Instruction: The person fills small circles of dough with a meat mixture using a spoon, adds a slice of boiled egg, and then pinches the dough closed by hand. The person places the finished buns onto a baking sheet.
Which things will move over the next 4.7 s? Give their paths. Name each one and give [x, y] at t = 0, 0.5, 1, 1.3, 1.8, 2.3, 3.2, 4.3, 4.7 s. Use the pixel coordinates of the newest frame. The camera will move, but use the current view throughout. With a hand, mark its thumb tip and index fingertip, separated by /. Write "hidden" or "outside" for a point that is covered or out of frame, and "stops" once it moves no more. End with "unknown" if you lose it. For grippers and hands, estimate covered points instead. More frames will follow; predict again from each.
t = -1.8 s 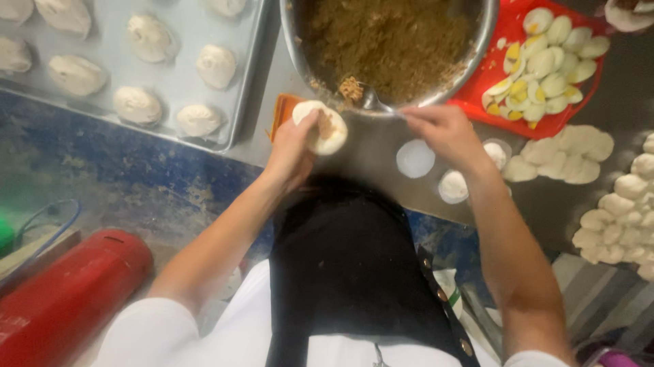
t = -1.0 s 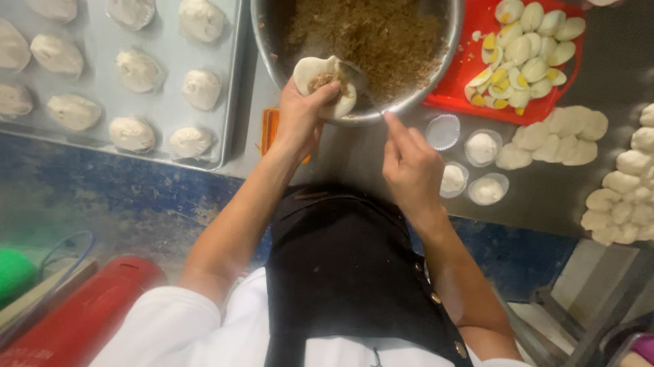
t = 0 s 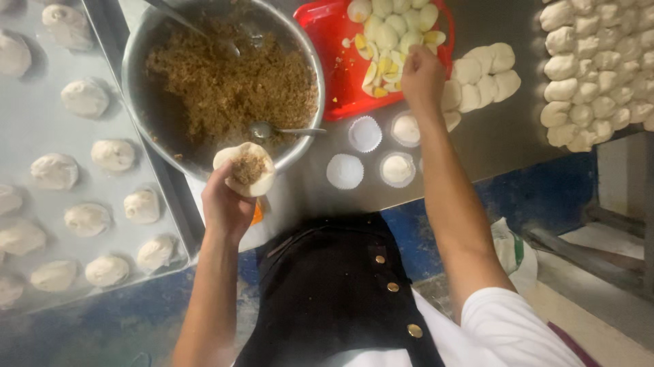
dough round for a filled bun: [245, 168] [258, 172] [255, 176] [267, 185] [285, 207] [296, 202] [291, 208] [303, 193] [306, 200]
boiled egg half: hidden hidden hidden hidden hidden [333, 179] [336, 165] stops
boiled egg wedge: hidden hidden hidden [320, 200] [318, 182] [319, 181] [319, 175] [296, 197] [300, 204]
left hand: [227, 163]/[239, 149] [242, 168]/[249, 156] [238, 175]/[239, 161] [251, 181]/[259, 167] [279, 199]/[287, 189] [291, 193]/[298, 188] [287, 198]/[295, 194] [311, 197]/[310, 178] [310, 207]/[313, 182]
right hand: [407, 56]/[406, 49] [360, 27]/outside [357, 63]/[357, 54] [322, 207]/[319, 193] [324, 184]/[328, 159] [345, 173]/[342, 162] [326, 176]/[329, 164] [321, 206]/[311, 195] [322, 201]/[316, 188]

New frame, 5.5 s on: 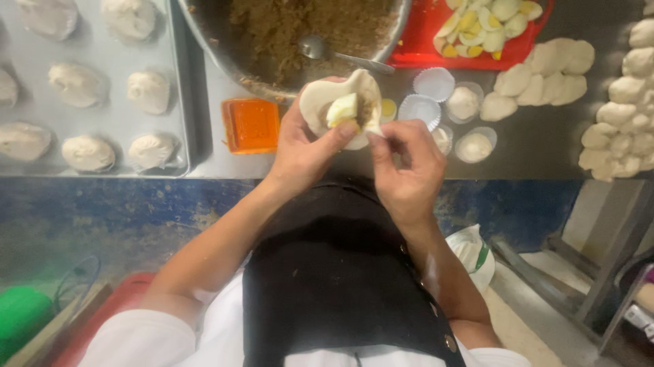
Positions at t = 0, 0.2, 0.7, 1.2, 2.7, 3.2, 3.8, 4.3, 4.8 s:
dough round for a filled bun: [342, 108] [350, 118] [354, 133] [356, 143] [363, 134] [349, 128] [355, 127] [360, 134] [362, 145]
boiled egg wedge: [342, 109] [349, 118] [358, 131] [362, 142] hidden hidden hidden hidden hidden
left hand: [352, 129]/[345, 85] [356, 136]/[353, 92] [359, 150]/[367, 107] [366, 152]/[375, 123] [356, 121]/[355, 75] [347, 132]/[360, 107] [336, 99]/[358, 100] [340, 103]/[367, 113] [342, 114]/[360, 127]
right hand: [373, 133]/[383, 133] [378, 138]/[385, 126] [380, 143]/[388, 130] [378, 149]/[382, 135] [362, 150]/[369, 123] [369, 136]/[375, 121] [377, 133]/[380, 124] [367, 139]/[373, 128] [365, 153]/[365, 142]

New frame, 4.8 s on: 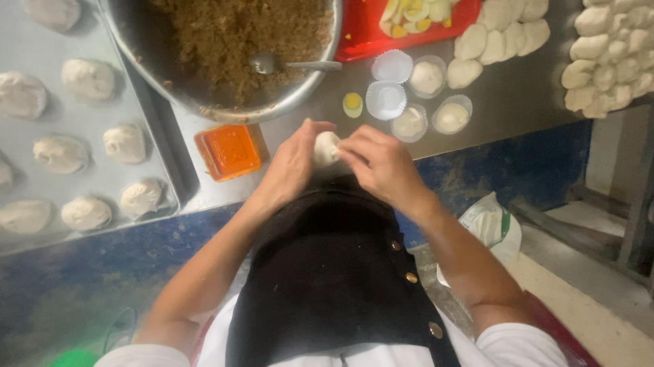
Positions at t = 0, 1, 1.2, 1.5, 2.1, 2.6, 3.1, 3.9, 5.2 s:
dough round for a filled bun: [327, 149] [414, 157] [377, 145] [356, 142] [373, 130] [380, 130] [483, 99] [520, 106] [520, 106]
white paper liner: [385, 100] [362, 143] [358, 139] [359, 138] [359, 131] [374, 132] [487, 97] [521, 107] [521, 107]
white paper liner: hidden hidden hidden hidden hidden [363, 134] [351, 142] hidden [353, 147]
flat dough round: [464, 73] [464, 73] [464, 73] [464, 73] [464, 73] [464, 73] [464, 73] [439, 145] [311, 162]
left hand: [309, 121]/[335, 129] [338, 135]/[350, 142] [329, 131]/[343, 136] [335, 124]/[355, 132] [322, 118]/[316, 106] [340, 94]/[363, 110] [351, 136]/[357, 119] [406, 77]/[445, 59] [315, 184]/[330, 155]
right hand: [342, 154]/[339, 143] [412, 164]/[427, 145] [373, 158]/[380, 135] [354, 151]/[356, 130] [367, 138]/[376, 119] [383, 142]/[382, 121] [476, 101]/[509, 84] [457, 136]/[453, 119] [340, 132]/[335, 116]

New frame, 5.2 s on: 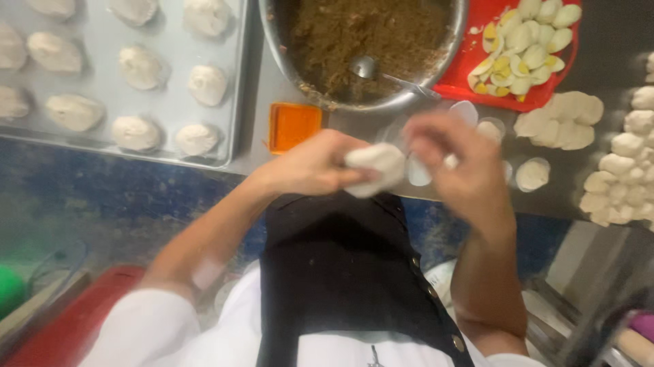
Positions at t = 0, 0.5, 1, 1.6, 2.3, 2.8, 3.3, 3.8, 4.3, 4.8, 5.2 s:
metal spoon: [394, 80] [376, 80] [350, 90] [356, 83] [354, 84] [315, 103] [354, 86] [380, 78] [365, 86] [390, 77] [403, 74]
flat dough round: [375, 169] [348, 166] [303, 118] [329, 81] [292, 124] [293, 97] [320, 77] [324, 68] [331, 78] stops
left hand: [371, 190]/[386, 169] [348, 168]/[354, 160] [293, 112]/[304, 111] [306, 66]/[326, 62] [283, 110]/[289, 99] [277, 85]/[292, 76] [325, 72]/[321, 49] [337, 74]/[323, 46] [329, 67]/[332, 52] [332, 71]/[334, 55] [320, 64]/[333, 49]
right hand: [409, 152]/[411, 137] [383, 87]/[399, 85] [372, 106]/[362, 98] [379, 109]/[371, 92] [370, 99]/[364, 91] [346, 130]/[337, 111] [382, 130]/[375, 102] [395, 130]/[393, 97] [389, 133]/[386, 102] [397, 125]/[397, 98] [408, 106]/[410, 82]

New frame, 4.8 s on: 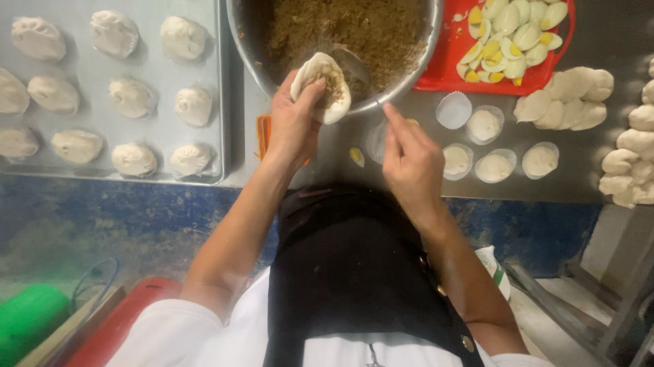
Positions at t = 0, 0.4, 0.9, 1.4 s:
metal spoon: [370, 88] [387, 81] [403, 92] [403, 92]
flat dough round: [322, 88] [326, 88] [312, 109] [329, 121]
left hand: [320, 84]/[322, 67] [308, 78]/[320, 61] [304, 107]/[312, 86] [325, 123]/[333, 102]
right hand: [388, 131]/[384, 104] [400, 109]/[399, 86] [428, 116]/[427, 114] [351, 159]/[359, 147]

